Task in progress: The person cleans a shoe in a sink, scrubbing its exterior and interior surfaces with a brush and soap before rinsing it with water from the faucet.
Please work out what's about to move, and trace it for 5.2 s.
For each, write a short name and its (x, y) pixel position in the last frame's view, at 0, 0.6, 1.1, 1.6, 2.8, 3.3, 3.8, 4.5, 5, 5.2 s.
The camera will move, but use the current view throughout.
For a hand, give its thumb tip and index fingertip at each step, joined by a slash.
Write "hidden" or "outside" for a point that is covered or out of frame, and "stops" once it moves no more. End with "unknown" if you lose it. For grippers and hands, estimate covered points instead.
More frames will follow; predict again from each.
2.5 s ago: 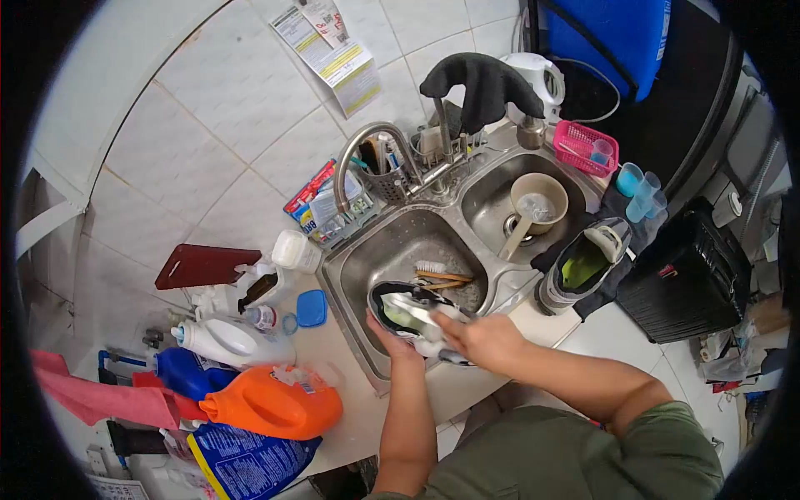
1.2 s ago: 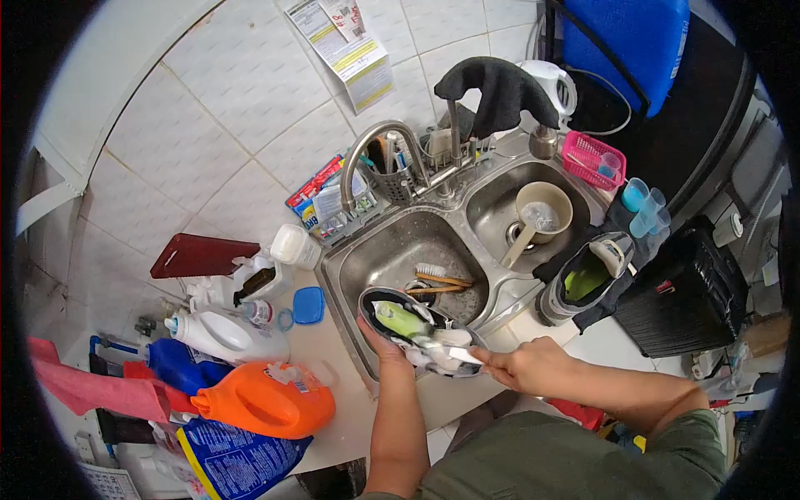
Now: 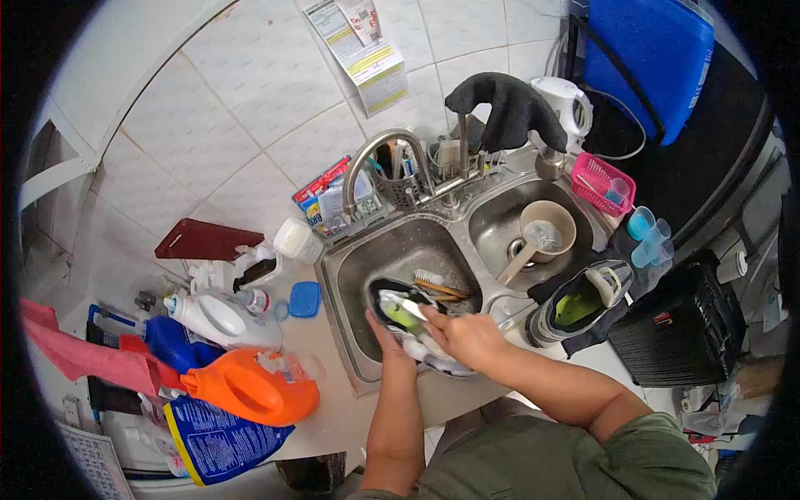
grey and white sneaker with green insole: (419, 327) (415, 321) (412, 332) (388, 335) (411, 299) (405, 302) (387, 288) (367, 263) (360, 264) (360, 263)
white plastic scrub brush: (410, 307) (398, 313) (386, 352) (425, 297) hidden hidden hidden (381, 310) stops
left hand: (361, 308)/(388, 292) (367, 300)/(389, 288) (355, 306)/(379, 293) (335, 303)/(356, 290) (359, 260)/(378, 252) (359, 262)/(382, 254) (341, 247)/(364, 240) (306, 240)/(311, 234) (339, 246)/(300, 242) (353, 250)/(306, 241)
right hand: (433, 334)/(425, 308) (425, 332)/(420, 304) (431, 346)/(433, 330) (453, 306)/(461, 299) (364, 238)/(353, 235) (397, 289)/(390, 280) (395, 299)/(383, 291) (381, 237)/(384, 230) (381, 221)/(374, 233) (388, 235)/(382, 244)

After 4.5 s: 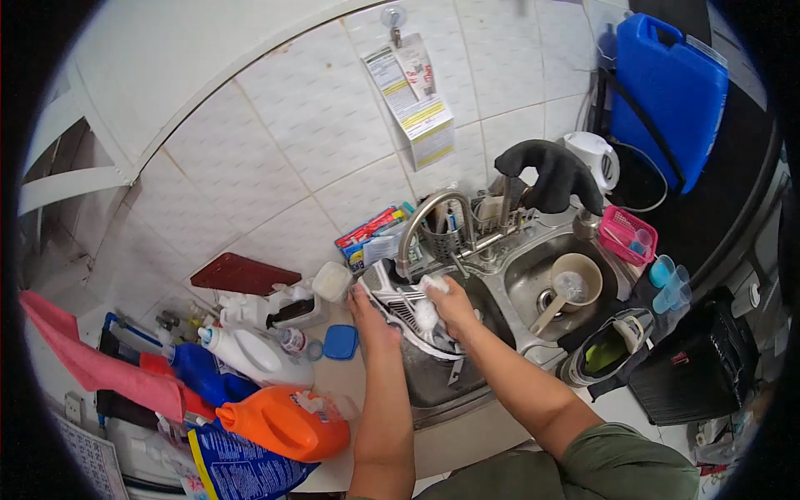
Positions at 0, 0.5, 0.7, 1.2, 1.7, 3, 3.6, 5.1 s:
grey and white sneaker with green insole: (410, 312) (404, 313) (405, 313) (427, 340) (421, 333) (410, 321) (419, 313) (428, 336)
left hand: (354, 287)/(355, 281) (389, 296)/(347, 289) (403, 301)/(355, 289) (385, 341)/(418, 337) (401, 328)/(429, 323) (392, 322)/(413, 309) (413, 311)/(439, 302) (406, 337)/(429, 323)
right hand: (425, 288)/(427, 281) (424, 273)/(416, 283) (431, 287)/(423, 294) (434, 267)/(429, 290) (415, 280)/(419, 286) (464, 272)/(472, 262) (463, 274)/(469, 275) (413, 289)/(410, 288)

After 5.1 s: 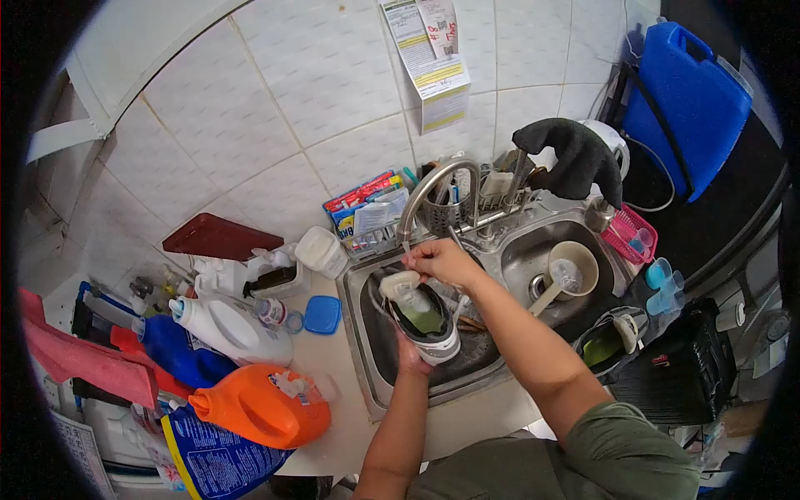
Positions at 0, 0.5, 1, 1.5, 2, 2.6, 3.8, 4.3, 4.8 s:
grey and white sneaker with green insole: (419, 315) (388, 299) (394, 321) (384, 321) (400, 322) (413, 322) (421, 319) stops
white plastic scrub brush: (460, 309) (460, 309) (460, 309) (453, 307) (478, 328) (437, 345) (452, 310) (451, 330) (454, 324)
left hand: (396, 315)/(420, 301) (406, 319)/(364, 308) (372, 327)/(395, 310) (371, 326)/(398, 307) (367, 317)/(396, 301) (387, 311)/(409, 299) (398, 308)/(424, 296) (389, 307)/(415, 293) (396, 307)/(421, 295)
right hand: (409, 264)/(405, 262) (457, 239)/(465, 241) (451, 275)/(462, 278) (456, 332)/(457, 326) (510, 352)/(510, 325) (447, 359)/(445, 338) (449, 327)/(443, 304) (471, 368)/(464, 338) (463, 357)/(461, 327)

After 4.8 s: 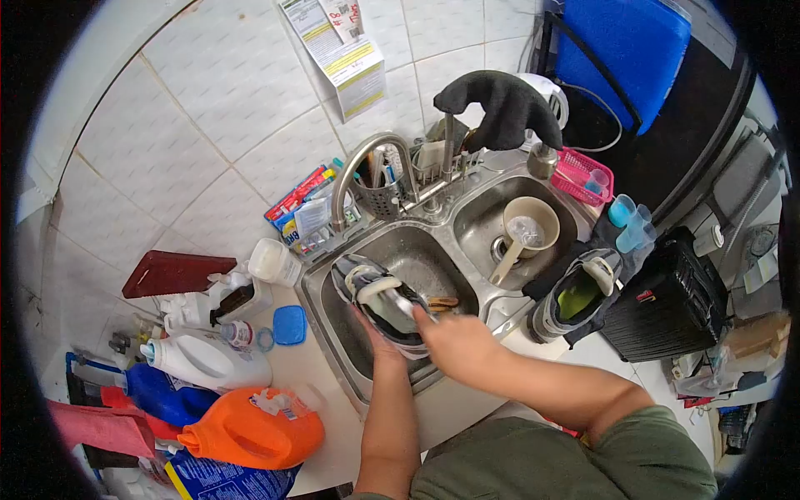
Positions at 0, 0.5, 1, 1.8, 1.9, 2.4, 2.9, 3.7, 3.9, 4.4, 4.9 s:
white plastic scrub brush: (402, 304) (386, 304) (406, 335) (405, 305) (405, 306) (405, 311) (396, 290) (417, 326) (423, 336) (412, 323) (389, 304)
right hand: (430, 336)/(421, 305) (396, 320)/(390, 299) (433, 360)/(427, 337) (428, 334)/(416, 302) (406, 311)/(393, 284) (434, 342)/(422, 317) (401, 308)/(399, 293) (429, 333)/(415, 299) (456, 368)/(438, 333) (433, 350)/(423, 324) (404, 328)/(395, 301)

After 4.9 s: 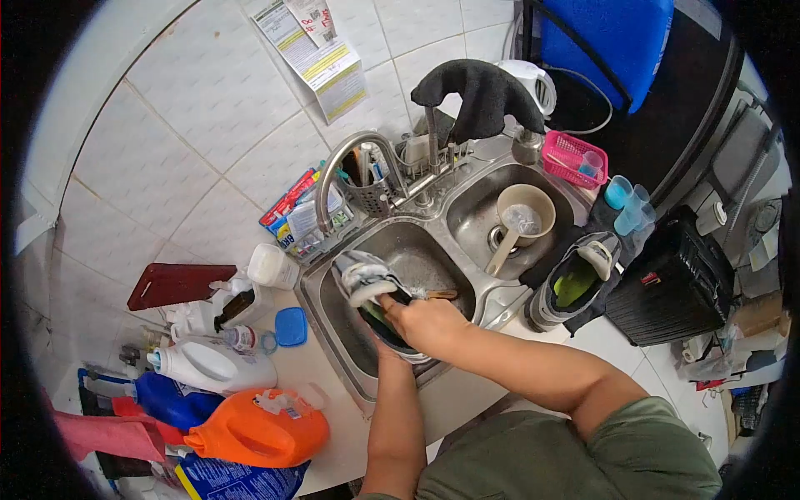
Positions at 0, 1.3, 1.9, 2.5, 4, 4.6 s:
grey and white sneaker with green insole: (375, 302) (380, 342) (379, 313) (384, 307) (387, 319) (381, 322)
white plastic scrub brush: (378, 300) (421, 303) (392, 318) (376, 292) (385, 306) (372, 303)
left hand: (353, 305)/(370, 283) (342, 333)/(360, 308) (329, 319)/(358, 288) (335, 301)/(353, 280) (349, 310)/(369, 291) (345, 311)/(366, 292)
right hand: (395, 323)/(386, 297) (454, 300)/(433, 290) (433, 333)/(418, 312) (408, 326)/(396, 298) (409, 321)/(399, 302) (405, 324)/(393, 300)

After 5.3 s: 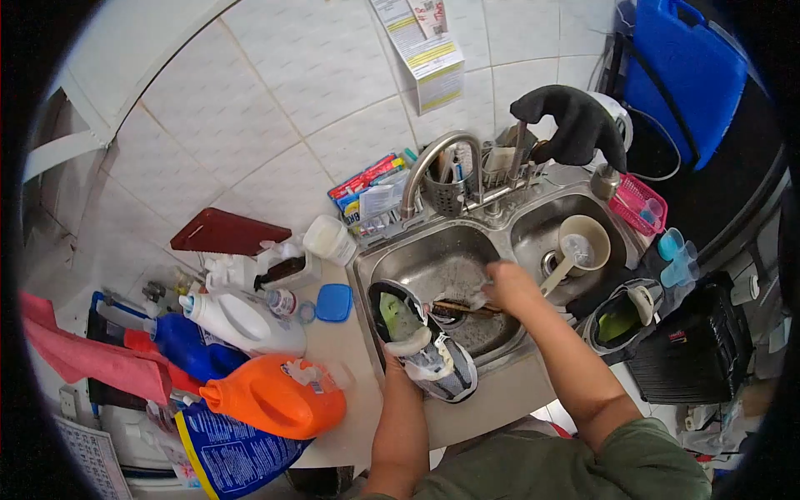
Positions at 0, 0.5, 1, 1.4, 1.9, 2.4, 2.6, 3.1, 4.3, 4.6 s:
grey and white sneaker with green insole: (421, 341) (419, 346) (419, 343) (427, 335) (409, 331) (417, 331) stops
white plastic scrub brush: (480, 296) (467, 263) (452, 298) (414, 303) (407, 329) (406, 311) (413, 310) (406, 312) (403, 309) (408, 305)
right hand: (488, 287)/(489, 274) (457, 278)/(464, 266) (471, 314)/(473, 300) (456, 324)/(445, 303) (442, 348)/(433, 327) (432, 338)/(420, 318) (446, 336)/(430, 312) (444, 332)/(425, 311) (429, 325)/(423, 314) (438, 327)/(421, 302)

